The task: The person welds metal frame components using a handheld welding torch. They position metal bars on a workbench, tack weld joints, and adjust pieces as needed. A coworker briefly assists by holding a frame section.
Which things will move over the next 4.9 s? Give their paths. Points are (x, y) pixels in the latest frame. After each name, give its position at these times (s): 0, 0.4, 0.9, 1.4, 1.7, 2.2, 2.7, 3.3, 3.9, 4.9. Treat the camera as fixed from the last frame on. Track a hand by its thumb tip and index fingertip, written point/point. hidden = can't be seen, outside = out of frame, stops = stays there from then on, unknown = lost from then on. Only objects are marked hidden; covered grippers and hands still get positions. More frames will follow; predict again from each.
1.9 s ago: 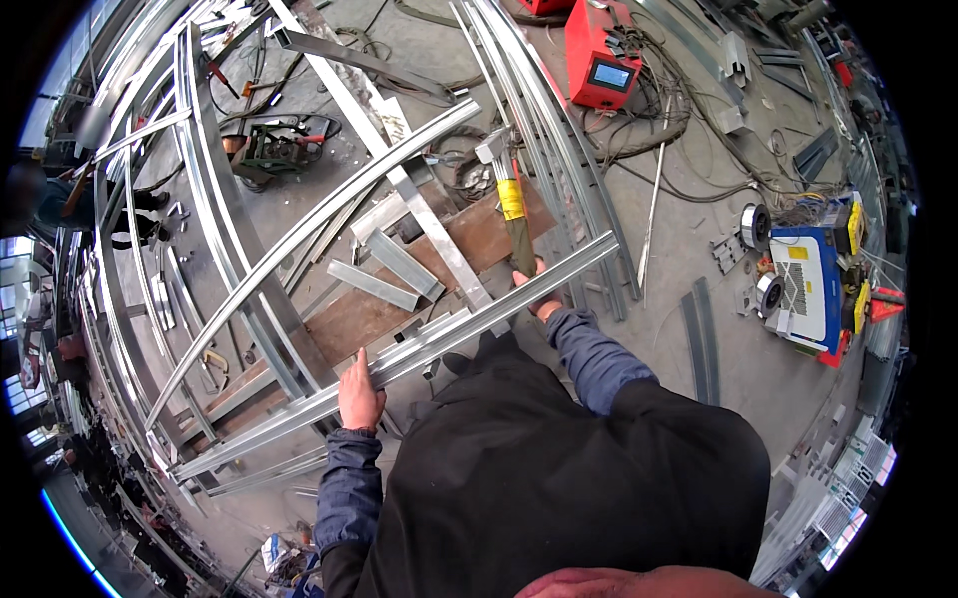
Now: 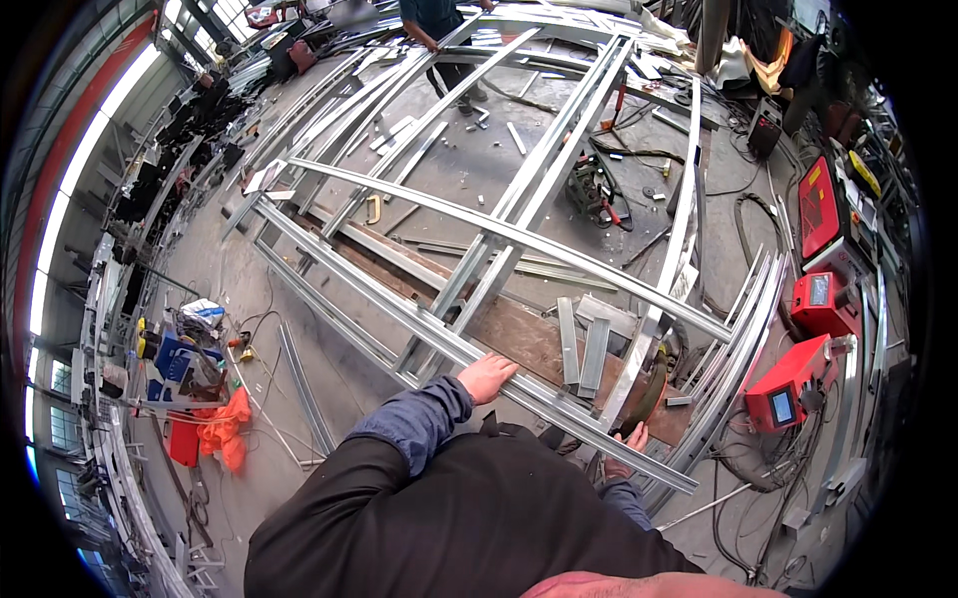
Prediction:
long curved galvanized bar: (457, 348) (457, 348) (457, 348) (457, 348) (457, 348) (457, 348) (457, 348) (416, 319) (430, 298) (540, 343)
left hand: (496, 385)/(517, 365) (495, 393)/(516, 367) (424, 160)/(396, 144) (417, 193)/(403, 174) (366, 270)/(358, 258) (377, 286)/(370, 297) (385, 286)/(368, 298) (381, 288)/(360, 298) (386, 250)/(382, 261) (411, 194)/(424, 198)
right hand: (619, 433)/(647, 417) (618, 446)/(645, 425) (596, 496)/(595, 494) (560, 420)/(565, 408) (574, 439)/(584, 419) (595, 457)/(606, 434) (603, 460)/(612, 436) (612, 464)/(618, 439) (645, 461)/(653, 432) (627, 401)/(630, 389)

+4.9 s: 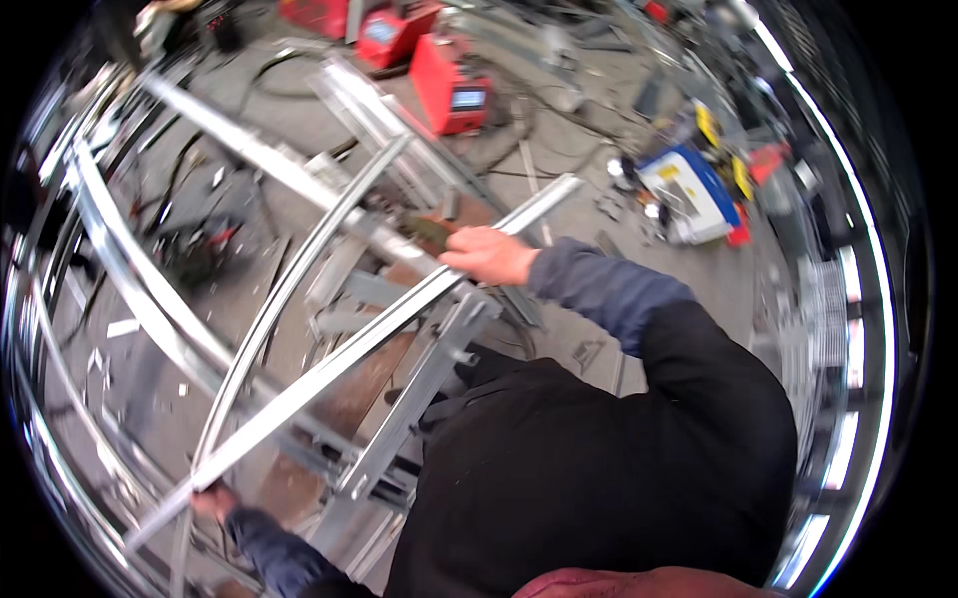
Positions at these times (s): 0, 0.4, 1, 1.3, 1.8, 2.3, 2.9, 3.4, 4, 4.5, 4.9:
long curved galvanized bar: (356, 348) (350, 357) (188, 342) (138, 324) stops
left hand: (190, 481)/(193, 465) (197, 480)/(200, 469) (336, 548)/(319, 544) (358, 519)/(335, 514) (400, 430)/(369, 417) (431, 409)/(394, 405) (190, 477)/(177, 485) (435, 397)/(466, 395) (500, 315)/(493, 289) (568, 320)/(564, 303) (595, 355)/(592, 350)
right hand: (462, 266)/(449, 261) (452, 281)/(443, 273) (275, 222)/(272, 203) (214, 337)/(208, 333) (412, 253)/(404, 250) (477, 238)/(471, 239) (542, 350)/(540, 347) (557, 417)/(554, 412) (584, 364)/(582, 369) (546, 336)/(543, 337) (525, 330)/(526, 321)

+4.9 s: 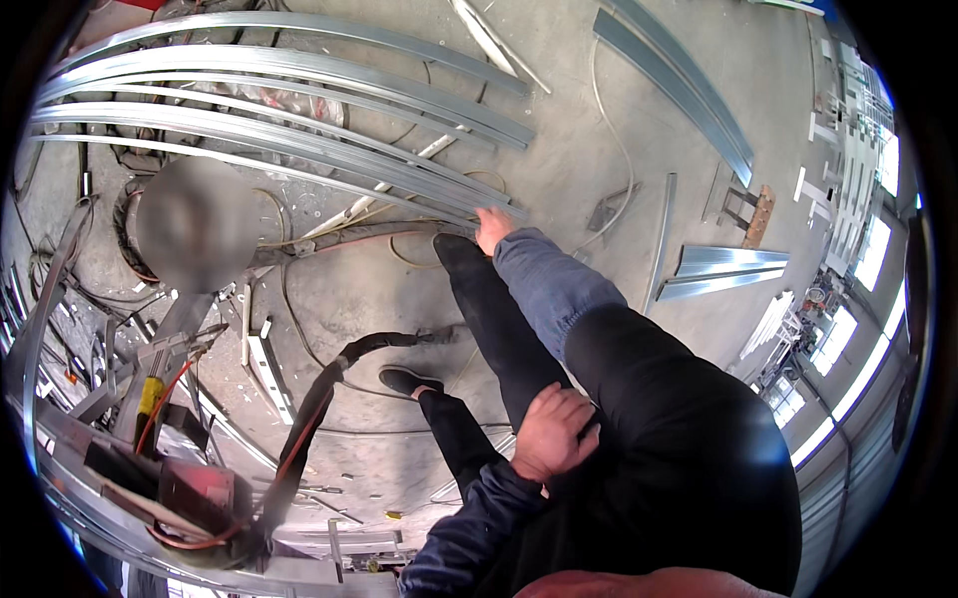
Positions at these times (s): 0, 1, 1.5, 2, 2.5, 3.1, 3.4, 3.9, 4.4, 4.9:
pair of curved galvanized bars: (277, 138) (264, 140) (242, 142) (204, 152) (250, 286) (52, 422) (144, 550) (332, 570) (341, 541) (355, 564)
left hand: (593, 429)/(591, 407) (558, 442)/(569, 431) (570, 438)/(581, 422) (586, 423)/(588, 401) (426, 263)/(448, 259) outside/(665, 583) unknown
right hand: (478, 231)/(476, 208) (434, 204)/(438, 184) (436, 208)/(438, 191) (463, 260)/(470, 233) (685, 448)/(695, 429) (707, 365)/(712, 347) (671, 344)/(671, 330) (598, 480)/(540, 505) outside outside

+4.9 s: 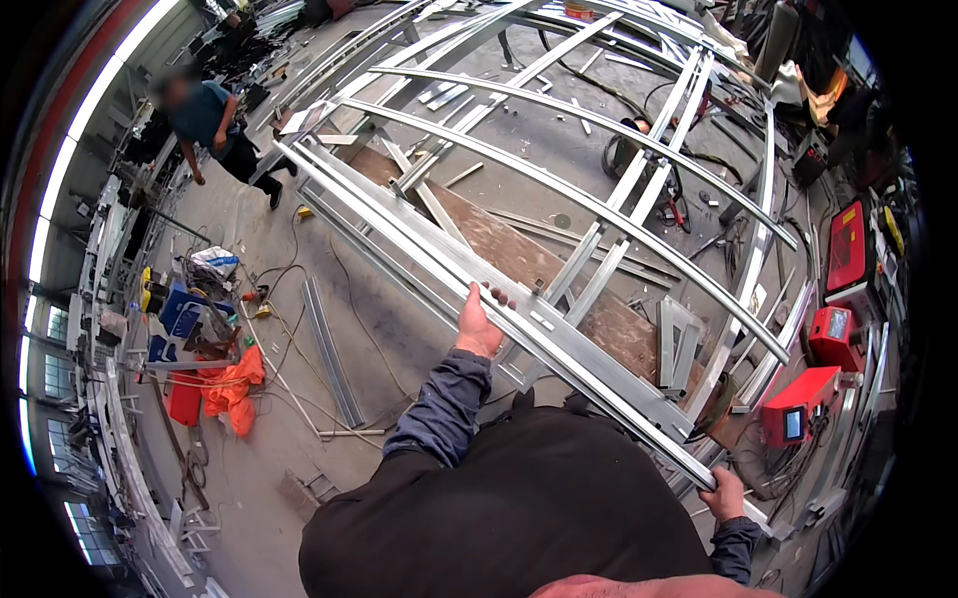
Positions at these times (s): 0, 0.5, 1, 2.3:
pair of curved galvanized bars: (501, 317) (477, 342) (500, 357) (492, 326)
left hand: (469, 283)/(487, 286) (431, 299)/(453, 304) (450, 307)/(447, 316) (506, 299)/(507, 307)
right hand: (699, 494)/(710, 480) (650, 500)/(662, 489) (621, 476)/(631, 463) (675, 465)/(686, 466)

